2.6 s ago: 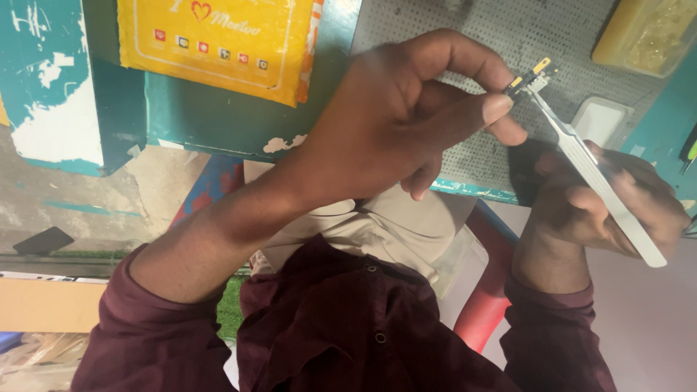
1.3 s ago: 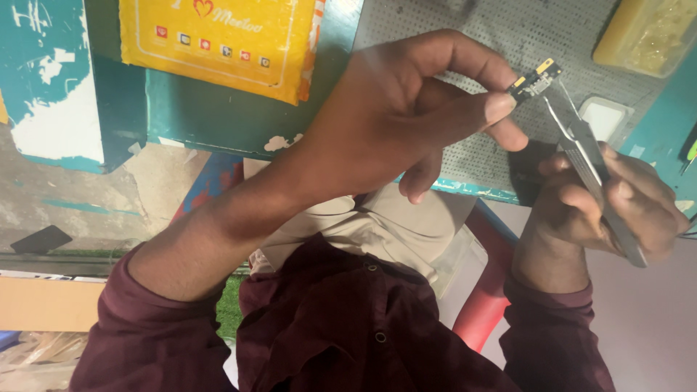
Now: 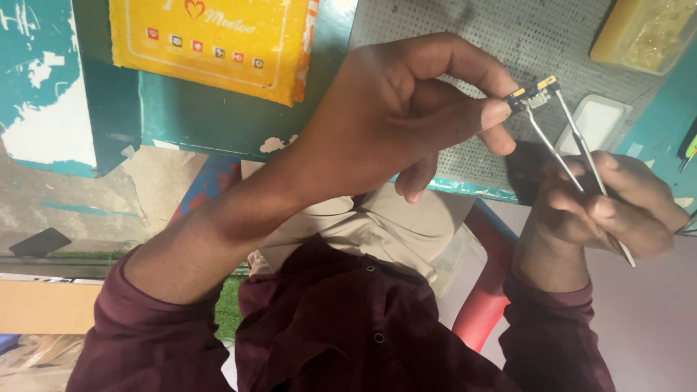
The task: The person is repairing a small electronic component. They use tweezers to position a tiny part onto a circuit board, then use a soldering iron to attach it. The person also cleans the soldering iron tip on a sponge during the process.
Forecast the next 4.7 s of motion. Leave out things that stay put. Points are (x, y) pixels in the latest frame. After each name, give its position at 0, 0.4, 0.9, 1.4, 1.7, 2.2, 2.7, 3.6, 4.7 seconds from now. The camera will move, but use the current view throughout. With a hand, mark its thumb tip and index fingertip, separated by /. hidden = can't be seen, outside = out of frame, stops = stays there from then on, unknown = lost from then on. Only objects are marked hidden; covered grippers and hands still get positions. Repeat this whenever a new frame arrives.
small black circuit board: (531, 93) (532, 98) (533, 96) (538, 90) (536, 95) (522, 90) (524, 109) (527, 114) (524, 102)
metal tweezers: (586, 181) (585, 182) (581, 181) (588, 182) (583, 183) (604, 179) (607, 154) (612, 147) (611, 142)
left hand: (484, 110)/(496, 95) (484, 110)/(498, 93) (484, 109)/(499, 91) (489, 102)/(496, 89) (487, 109)/(506, 85) (495, 94)/(506, 70) (496, 116)/(513, 92) (500, 120)/(513, 98) (495, 114)/(511, 81)
right hand: (557, 201)/(607, 197) (550, 190)/(603, 191) (550, 187)/(602, 191) (558, 188)/(603, 190) (562, 179)/(597, 184) (607, 183)/(649, 181) (610, 168)/(665, 164) (622, 154)/(655, 164) (623, 152)/(656, 166)

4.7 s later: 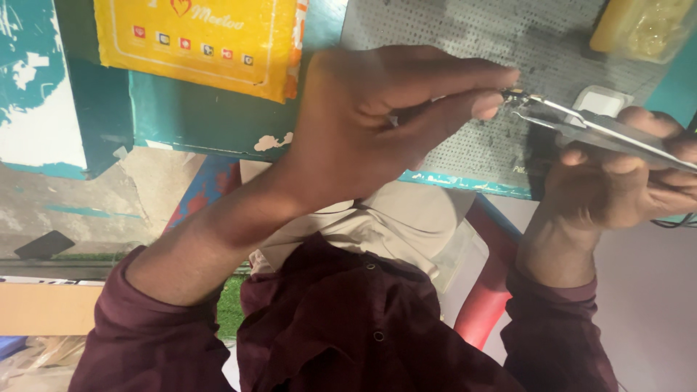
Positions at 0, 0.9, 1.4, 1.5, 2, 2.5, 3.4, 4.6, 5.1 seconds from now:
small black circuit board: (517, 97) (519, 80) (532, 81) (532, 81) (530, 84) (534, 84) (524, 63) (519, 68) (507, 64)
metal tweezers: (612, 135) (623, 132) (639, 133) (638, 133) (632, 132) (633, 134) (616, 141) (621, 142) (683, 67)
left hand: (489, 110)/(504, 76) (476, 91)/(501, 50) (481, 102)/(498, 88) (483, 100)/(501, 88) (479, 102)/(509, 86) (481, 102)/(506, 79) (474, 83)/(501, 43) (474, 80)/(487, 60) (462, 75)/(475, 57)
right hand: (624, 145)/(659, 159) (636, 137)/(664, 143) (658, 136)/(664, 136) (653, 135)/(659, 133) (640, 136)/(640, 144) (643, 137)/(657, 130) (617, 158)/(667, 152) (619, 146)/(658, 144) outside/(693, 115)

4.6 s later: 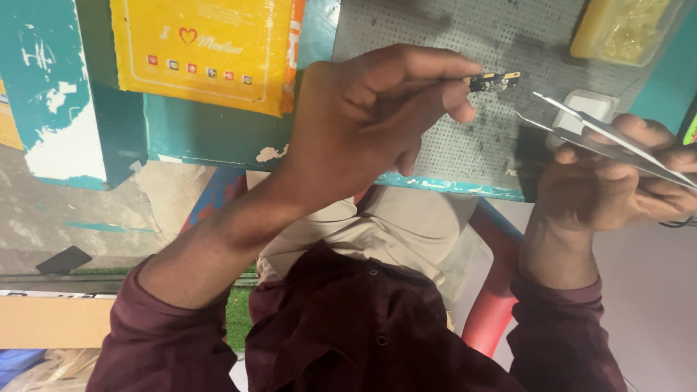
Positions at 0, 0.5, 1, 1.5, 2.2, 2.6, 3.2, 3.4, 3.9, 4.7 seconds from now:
small black circuit board: (493, 82) (483, 78) (466, 71) (469, 74) stops
metal tweezers: (614, 145) (678, 68) (694, 93) (681, 87) (670, 89) (683, 94) (694, 77) (692, 82) (681, 59) (681, 53)
left hand: (452, 95)/(465, 76) (441, 91)/(454, 73) (431, 84)/(444, 62) (434, 85)/(447, 63) stops
right hand: (612, 148)/(652, 145) outside/(693, 114) (662, 64)/outside (645, 60)/outside (640, 63)/(687, 74) (643, 73)/outside outside outside (684, 63)/outside (672, 48)/(695, 53)

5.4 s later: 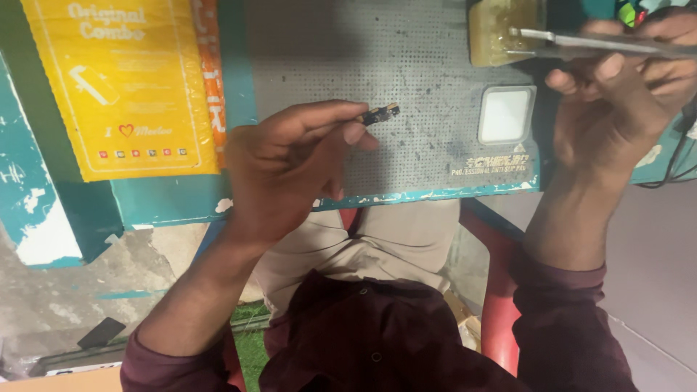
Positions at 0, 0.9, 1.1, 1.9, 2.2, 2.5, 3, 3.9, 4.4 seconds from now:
small black circuit board: (378, 114) (397, 134) stops
metal tweezers: (610, 46) (538, 121) (538, 121) (539, 119) (540, 118) (542, 121) (553, 124) (556, 117) (553, 178)
left hand: (351, 133)/(360, 111) (382, 151)/(384, 128) (384, 151)/(385, 124) (384, 150)/(381, 131) stops
right hand: (610, 53)/(644, 37) (550, 121)/(582, 99) (550, 123)/(582, 103) (552, 121)/(577, 102) (554, 118)/(578, 103) (557, 121)/(584, 104) (572, 127)/(592, 114) (574, 119)/(592, 109) (535, 182)/(553, 155)

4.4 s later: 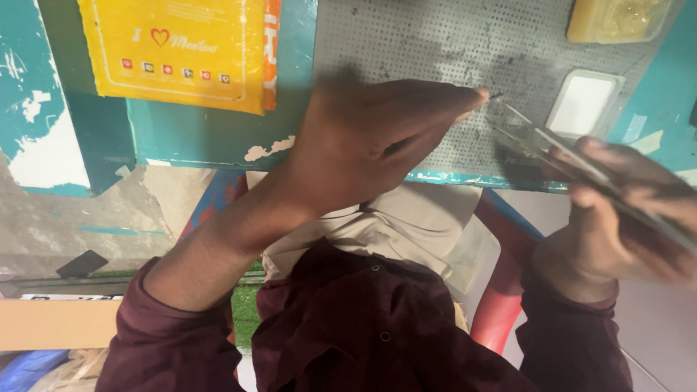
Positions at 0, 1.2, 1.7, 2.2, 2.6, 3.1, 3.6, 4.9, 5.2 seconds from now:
small black circuit board: (493, 97) (487, 80) (487, 86) (489, 95) (492, 97) (490, 94) (489, 99) (486, 91) (486, 91)
metal tweezers: (599, 182) (543, 211) (530, 194) (528, 188) (533, 189) (539, 192) (543, 184) (536, 185) (538, 186)
left hand: (462, 117)/(478, 93) (442, 98)/(460, 75) (444, 98)/(458, 80) (442, 103)/(462, 88) (438, 102)/(466, 80) (439, 100)/(468, 78) (441, 105)/(466, 82) (436, 100)/(461, 77) (438, 99)/(461, 76)
right hand: (578, 184)/(606, 159) (524, 216)/(544, 219) (522, 192)/(530, 215) (519, 190)/(521, 212) (524, 183)/(522, 212) (521, 197)/(532, 215) (526, 186)/(536, 209) (517, 199)/(535, 208) (520, 197)/(539, 210)

